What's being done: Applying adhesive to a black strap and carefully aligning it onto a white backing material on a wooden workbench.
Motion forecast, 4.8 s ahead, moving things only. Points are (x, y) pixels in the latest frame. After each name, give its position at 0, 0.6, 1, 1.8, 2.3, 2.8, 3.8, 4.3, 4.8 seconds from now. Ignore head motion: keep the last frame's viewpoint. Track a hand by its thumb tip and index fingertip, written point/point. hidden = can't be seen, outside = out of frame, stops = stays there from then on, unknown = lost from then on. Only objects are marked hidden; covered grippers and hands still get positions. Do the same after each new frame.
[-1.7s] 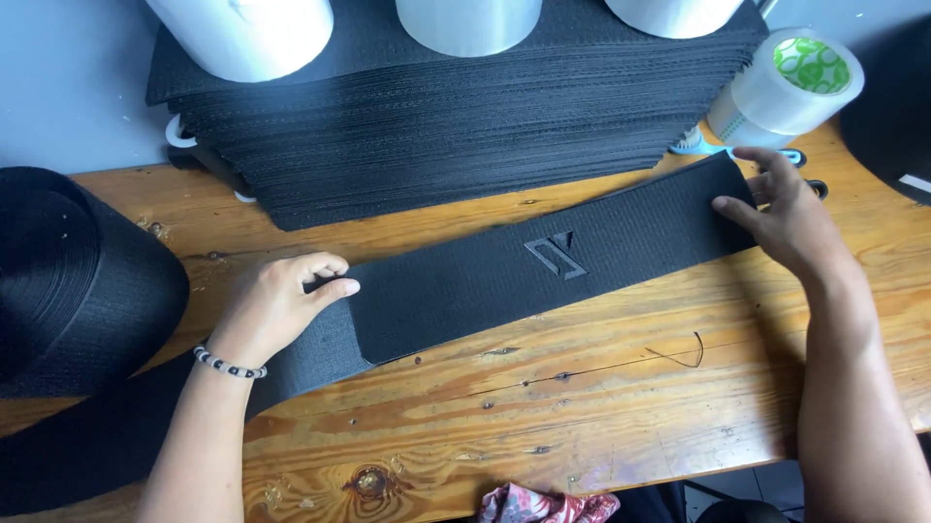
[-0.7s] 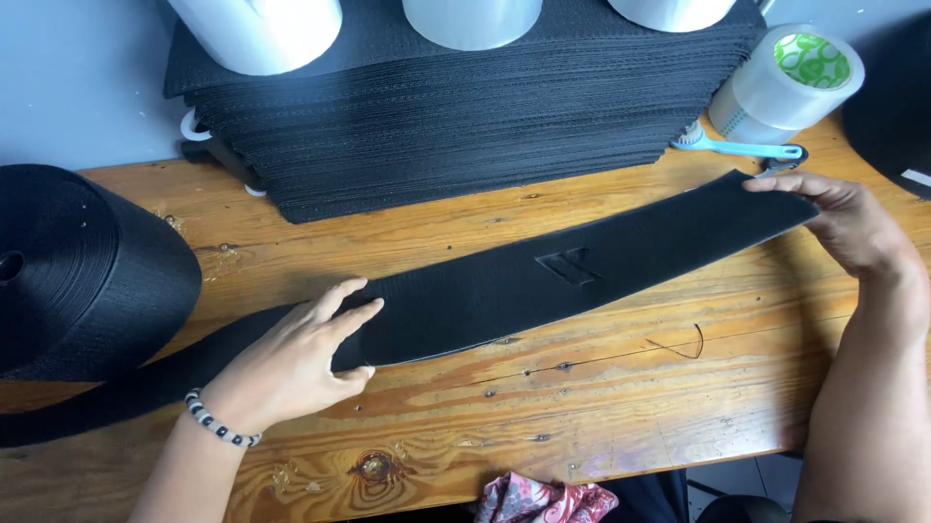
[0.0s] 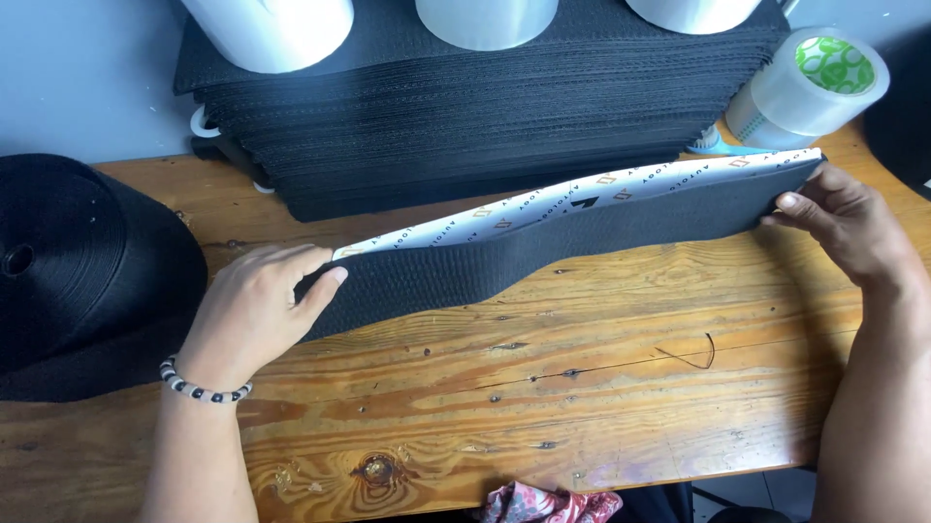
black logo panel with white backing: (575, 196) (555, 211) (573, 204) (574, 211) (580, 218) (580, 219) (571, 197) (576, 202) (582, 211)
long black strap: (480, 270) (458, 267) (475, 257) (480, 260) (479, 264) (479, 266) (477, 250) (478, 257) (482, 261)
right hand: (783, 202)/(779, 190) (785, 189)/(773, 175) (778, 189)/(786, 187) (783, 186)/(782, 195) (789, 188)/(790, 194) (794, 186)/(796, 195) (785, 180)/(800, 179) (788, 182)/(799, 180) (792, 183)/(792, 181)

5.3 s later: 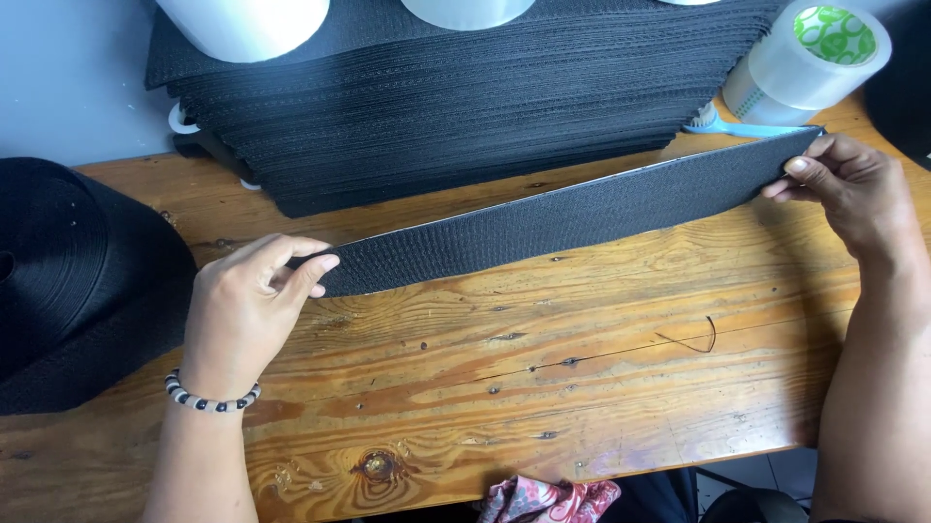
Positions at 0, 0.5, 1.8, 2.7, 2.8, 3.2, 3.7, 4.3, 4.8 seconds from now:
black logo panel with white backing: (575, 185) (575, 187) (601, 235) (574, 263) stops
long black strap: (473, 243) (470, 244) (445, 280) (249, 352) (253, 351) (240, 356) (239, 357) (247, 347) (247, 347)
left hand: (330, 260)/(327, 258) (330, 261)/(328, 259) (334, 287)/(326, 296) (386, 365)/(381, 341) (388, 366)/(389, 332) (386, 380)/(386, 331) stops
right hand: (788, 160)/(794, 170) (789, 162)/(798, 173) (851, 156)/(808, 175) (770, 211)/(777, 192) (770, 210)/(775, 193) (771, 210)/(769, 195) (770, 210)/(759, 194) (771, 211)/(772, 191) (780, 205)/(810, 173)

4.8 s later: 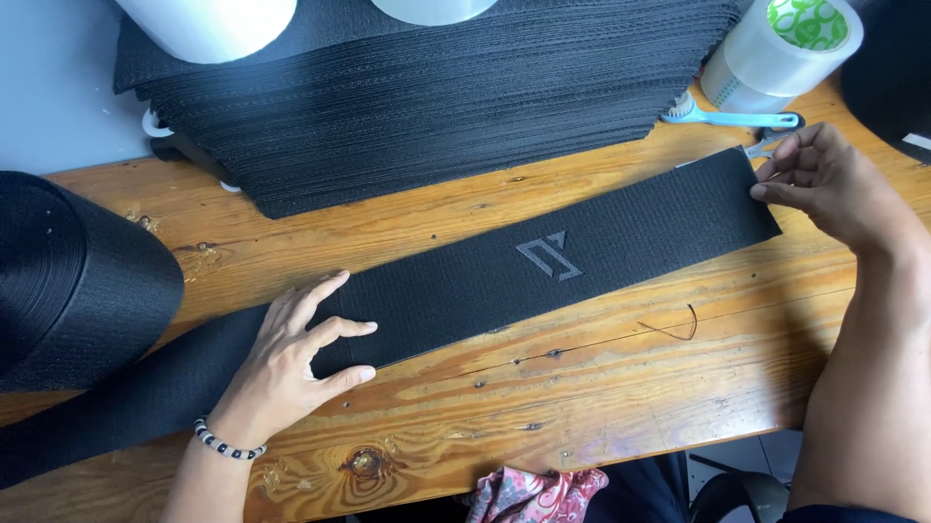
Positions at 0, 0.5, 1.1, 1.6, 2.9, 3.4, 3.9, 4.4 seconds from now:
black logo panel with white backing: (554, 257) (560, 255) (566, 265) (568, 264) (580, 262) stops
left hand: (368, 371)/(368, 332) (368, 371)/(369, 332) (374, 366)/(377, 330) (376, 364)/(378, 326) (616, 342)/(640, 263) (602, 311)/(634, 265) stops
right hand: (759, 192)/(788, 159) (768, 186)/(807, 150) (762, 213)/(768, 188) (759, 215)/(750, 204) (754, 209)/(745, 204) (754, 209)/(744, 204) (768, 195)/(762, 189) (781, 88)/(813, 41)

